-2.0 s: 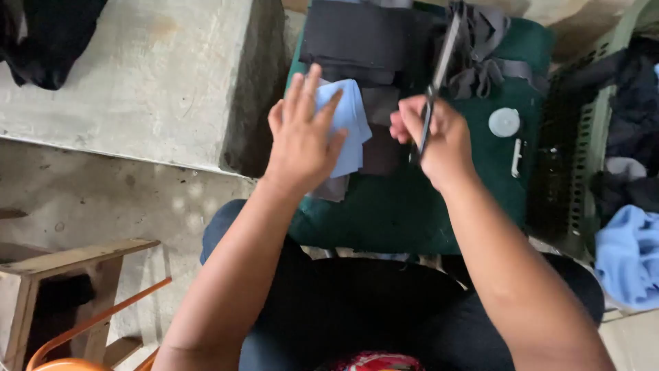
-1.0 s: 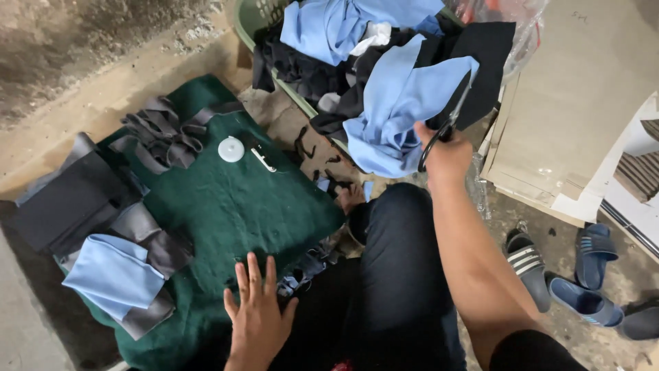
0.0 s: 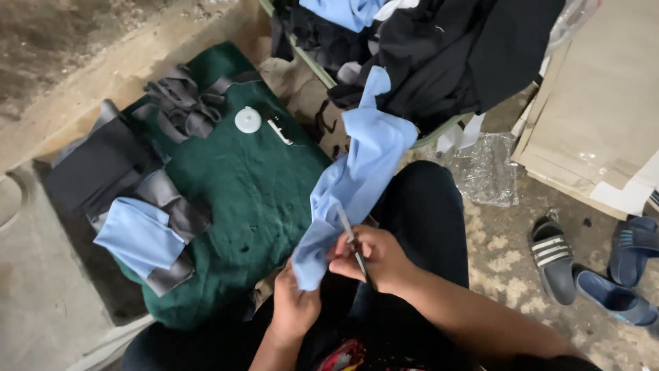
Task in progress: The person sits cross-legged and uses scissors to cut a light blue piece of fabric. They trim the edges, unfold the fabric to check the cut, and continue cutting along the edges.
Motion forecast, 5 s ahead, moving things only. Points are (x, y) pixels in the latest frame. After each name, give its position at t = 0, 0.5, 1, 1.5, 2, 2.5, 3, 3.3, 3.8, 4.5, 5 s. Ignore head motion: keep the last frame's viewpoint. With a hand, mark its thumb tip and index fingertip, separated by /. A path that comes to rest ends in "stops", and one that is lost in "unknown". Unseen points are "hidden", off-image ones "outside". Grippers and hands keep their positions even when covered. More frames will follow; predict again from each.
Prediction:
black-handled scissors: (353, 243) (353, 236) (330, 238) (296, 286) (310, 293) (306, 266) (291, 287) (313, 264) (300, 274) (312, 267) (328, 242)
light blue fabric piece: (355, 175) (256, 345) outside outside outside outside outside outside outside outside outside
left hand: (317, 266)/(328, 254) (261, 346)/(273, 311) (227, 349)/(223, 342) outside outside (265, 355)/(265, 325) outside/(289, 360) (275, 368)/(280, 334) (259, 352)/(271, 351) (273, 344)/(283, 333) (280, 340)/(288, 345)
right hand: (331, 268)/(339, 256) (331, 263)/(341, 241) (305, 269)/(301, 258) (288, 304)/(296, 313) (299, 335)/(289, 320) (290, 312)/(285, 285) (286, 331)/(284, 312) (294, 318)/(292, 290) (290, 315)/(287, 294) (290, 311)/(289, 287) (299, 275)/(299, 256)

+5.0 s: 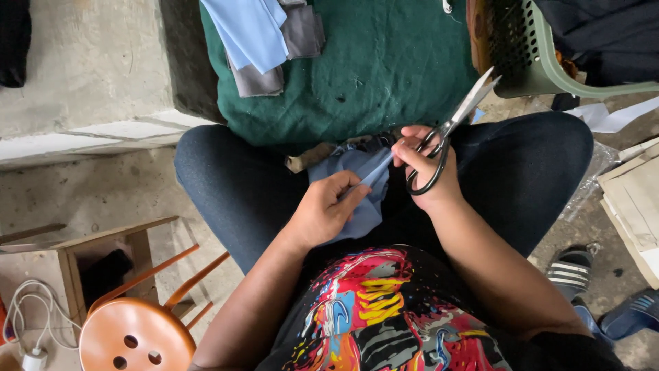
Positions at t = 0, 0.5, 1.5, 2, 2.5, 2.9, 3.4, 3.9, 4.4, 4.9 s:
black-handled scissors: (446, 130) (463, 119) (479, 116) (498, 113) (399, 160) (391, 169) (416, 145) (397, 160) (425, 133) (416, 188)
light blue fabric piece: (362, 191) (361, 189) (358, 184) (358, 185) (351, 197) (352, 198) (354, 196) (354, 196) (353, 179) (350, 198)
left hand: (364, 188)/(366, 198) (361, 190)/(359, 202) (354, 187)/(354, 195) (349, 186)/(353, 194) (346, 190)/(361, 185) (346, 193)/(363, 161) (347, 196)/(363, 157) (351, 194)/(358, 152) (369, 220)/(377, 198) (352, 199)/(353, 167)
right hand: (395, 148)/(404, 131) (409, 132)/(421, 116) (426, 126)/(442, 117) (448, 112)/(463, 109) (377, 197)/(364, 162) (363, 191)/(364, 167) (379, 167)/(377, 150) (367, 181)/(367, 163) (387, 154)/(390, 135) (419, 218)/(436, 207)

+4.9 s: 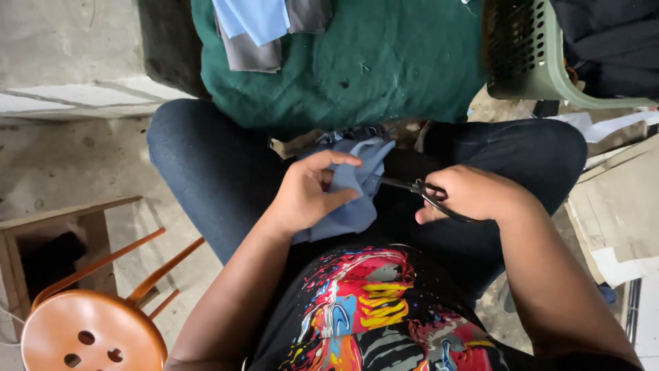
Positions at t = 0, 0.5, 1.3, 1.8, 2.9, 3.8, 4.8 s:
black-handled scissors: (418, 187) (412, 172) (396, 155) (396, 157) (395, 155) (414, 139) (397, 150)
left hand: (354, 195)/(357, 160) (344, 188)/(352, 151) (337, 163)/(345, 157) (345, 167)/(341, 153) (359, 187)/(371, 165) (367, 192)/(350, 181) (358, 185)/(362, 178)
right hand: (419, 218)/(436, 207) (400, 203)/(431, 190) (398, 180)/(402, 166) (394, 179)/(404, 168) (372, 182)/(385, 159) (373, 160)/(393, 145) (388, 182)/(398, 153)

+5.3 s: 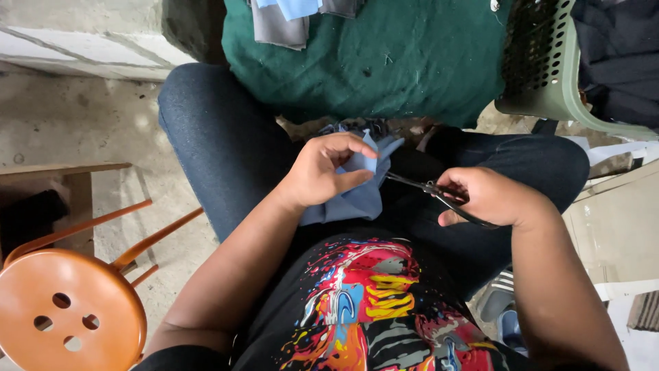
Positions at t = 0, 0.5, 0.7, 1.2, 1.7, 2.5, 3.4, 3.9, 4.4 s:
black-handled scissors: (430, 189) (425, 192) (424, 189) (412, 190) (412, 188) (414, 190) (412, 189) (408, 193) (409, 195)
left hand: (372, 175)/(375, 156) (377, 186)/(385, 164) (376, 189)/(384, 165) (375, 191)/(383, 170) (377, 189)/(387, 166) (376, 192)/(388, 165) (376, 183)/(384, 168) (378, 188)/(387, 175) (378, 189)/(385, 176)
right hand: (435, 224)/(439, 195) (431, 232)/(436, 210) (432, 232)/(435, 209) (417, 231)/(426, 208) (415, 231)/(424, 206) (419, 232)/(424, 207) (421, 234)/(422, 210) (413, 233)/(420, 212) (421, 239)/(417, 216)

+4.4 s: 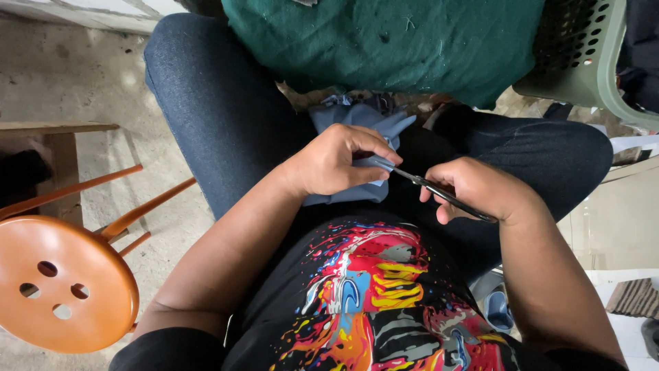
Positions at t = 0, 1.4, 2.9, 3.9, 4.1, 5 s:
black-handled scissors: (420, 180) (418, 182) (418, 182) (455, 134) (458, 129) (484, 127)
left hand: (391, 174)/(401, 160) (390, 178)/(402, 158) (387, 181)/(401, 157) (393, 182)/(413, 150) (394, 181)/(416, 146) (392, 169)/(408, 134)
right hand: (431, 229)/(426, 203) (435, 231)/(424, 205) (430, 228)/(428, 209) (409, 164)/(429, 159) (411, 156)/(429, 154) (429, 134)/(450, 134)

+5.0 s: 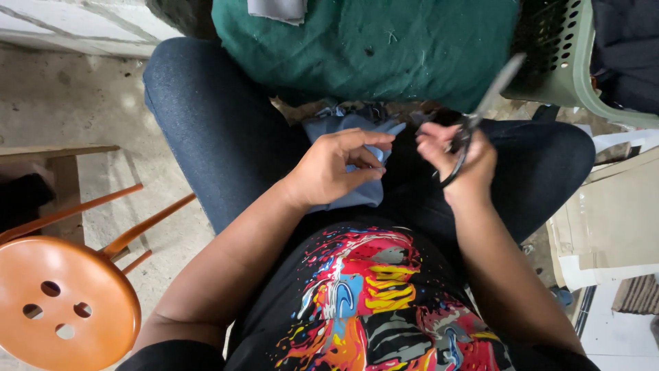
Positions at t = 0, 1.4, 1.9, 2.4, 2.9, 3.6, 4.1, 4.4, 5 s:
black-handled scissors: (466, 131) (588, 101) (420, 139) (456, 131) (509, 116) (483, 120) (503, 145) (503, 125) (432, 165)
light blue fabric piece: (362, 170) (391, 131) (375, 150) (387, 146) (398, 142) (393, 149) (399, 160) (401, 145) (384, 159)
left hand: (379, 175)/(391, 140) (355, 123)/(343, 143) (349, 123)/(366, 124) (368, 163)/(365, 115) (342, 119)/(347, 130) (353, 158)/(368, 134) (366, 181)/(364, 160) (339, 124)/(349, 139) (396, 176)/(386, 175)
right hand: (415, 140)/(435, 139) (522, 99)/(542, 106) (385, 192)/(391, 141) (406, 158)/(429, 146) (449, 125)/(478, 124) (444, 139)/(471, 119) (429, 161)/(464, 154) (449, 147)/(472, 143) (387, 176)/(412, 167)

